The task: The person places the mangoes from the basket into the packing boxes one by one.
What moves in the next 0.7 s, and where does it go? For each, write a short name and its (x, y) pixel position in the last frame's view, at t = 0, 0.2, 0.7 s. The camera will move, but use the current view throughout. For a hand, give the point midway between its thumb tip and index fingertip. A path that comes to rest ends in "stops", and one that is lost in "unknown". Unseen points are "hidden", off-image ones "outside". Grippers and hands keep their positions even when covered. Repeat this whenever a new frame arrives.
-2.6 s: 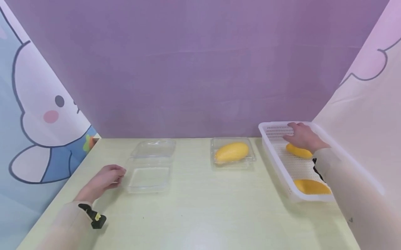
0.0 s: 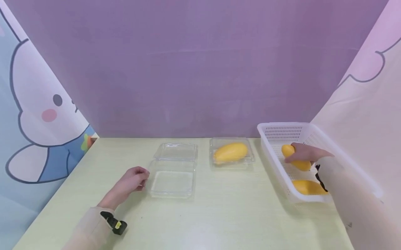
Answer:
right hand: (287, 159) (285, 156) (285, 150)

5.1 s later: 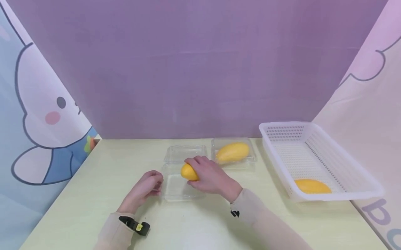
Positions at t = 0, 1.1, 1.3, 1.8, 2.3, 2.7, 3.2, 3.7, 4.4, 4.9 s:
yellow mango: (195, 173) (187, 181) (184, 182) stops
right hand: (185, 173) (175, 182) (175, 182) (177, 183) (181, 177) (190, 165) (199, 159) (203, 162) (202, 159) (204, 152)

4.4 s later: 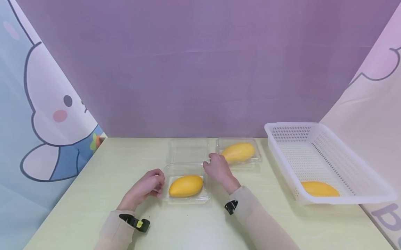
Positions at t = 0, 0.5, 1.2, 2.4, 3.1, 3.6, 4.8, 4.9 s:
right hand: (206, 159) (208, 152) (210, 144) (213, 141) (214, 154) (214, 164) (212, 174) (212, 174)

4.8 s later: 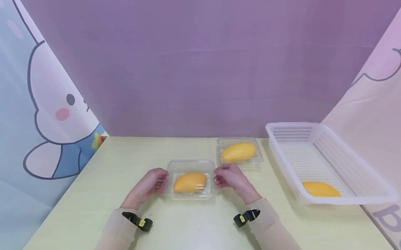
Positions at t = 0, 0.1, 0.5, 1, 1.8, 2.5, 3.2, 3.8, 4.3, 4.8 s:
clear plastic clamshell box: (191, 180) (191, 180) (191, 180) (191, 179) (192, 179) (192, 178) (191, 176) (191, 175) (192, 172) hidden
yellow mango: (190, 183) (190, 183) (190, 183) (190, 183) (190, 183) (190, 183) (190, 183) (191, 177) (192, 174) hidden
right hand: (213, 173) (213, 173) (212, 174) (214, 178) (214, 194) (214, 194) (213, 192) (213, 190) (213, 187) unknown

